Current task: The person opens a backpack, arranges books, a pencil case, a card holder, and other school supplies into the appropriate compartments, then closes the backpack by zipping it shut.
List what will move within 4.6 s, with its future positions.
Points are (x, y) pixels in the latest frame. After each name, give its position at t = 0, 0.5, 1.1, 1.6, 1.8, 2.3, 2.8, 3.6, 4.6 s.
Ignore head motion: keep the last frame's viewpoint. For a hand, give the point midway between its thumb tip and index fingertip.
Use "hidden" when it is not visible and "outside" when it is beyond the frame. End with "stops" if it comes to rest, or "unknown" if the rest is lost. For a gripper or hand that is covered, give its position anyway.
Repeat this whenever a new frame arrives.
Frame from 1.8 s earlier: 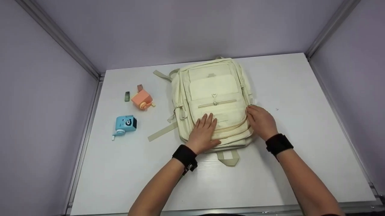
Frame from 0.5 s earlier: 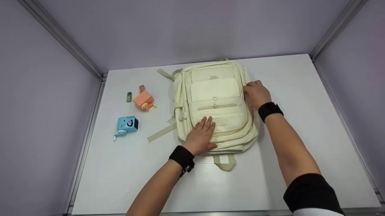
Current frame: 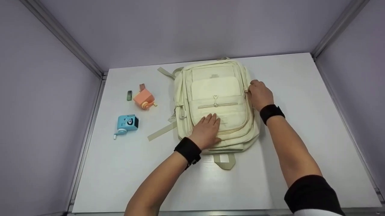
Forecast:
left hand: (221, 128) (248, 118) (247, 120) (247, 120) (247, 120) (247, 120) (240, 130) (238, 129) (236, 130)
right hand: (249, 92) (247, 92) (248, 94) (251, 100) (251, 103) (252, 108) (251, 108) (254, 115) (255, 124)

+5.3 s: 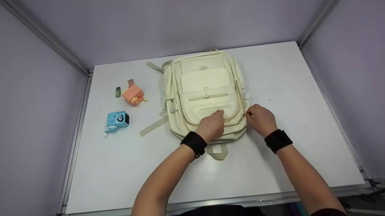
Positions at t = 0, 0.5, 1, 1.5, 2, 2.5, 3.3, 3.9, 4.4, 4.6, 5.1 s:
left hand: (221, 122) (220, 122) (219, 125) (207, 130) (204, 127) (204, 128) (203, 129) (192, 128) (193, 127) (193, 127) (193, 130)
right hand: (246, 115) (243, 123) (235, 128) (236, 128) (234, 129) (223, 130) (213, 132) (213, 133) (202, 134) (198, 135) (197, 134)

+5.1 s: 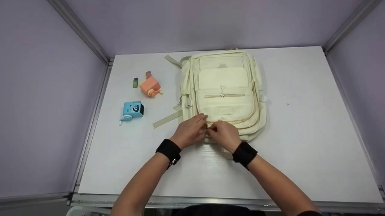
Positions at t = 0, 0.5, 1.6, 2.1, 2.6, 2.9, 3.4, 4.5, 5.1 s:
left hand: (206, 127) (205, 128) (196, 121) (192, 114) (193, 114) (193, 114) (192, 108) (189, 89) (206, 115)
right hand: (209, 131) (210, 127) (211, 126) (210, 127) (201, 120) (201, 119) (202, 117) (202, 120) (216, 117)

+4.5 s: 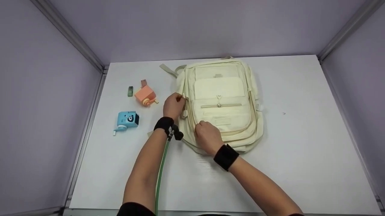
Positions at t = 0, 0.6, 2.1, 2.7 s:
left hand: (184, 98) (201, 126) (202, 108) unknown
right hand: (198, 131) (212, 128) (241, 108) unknown

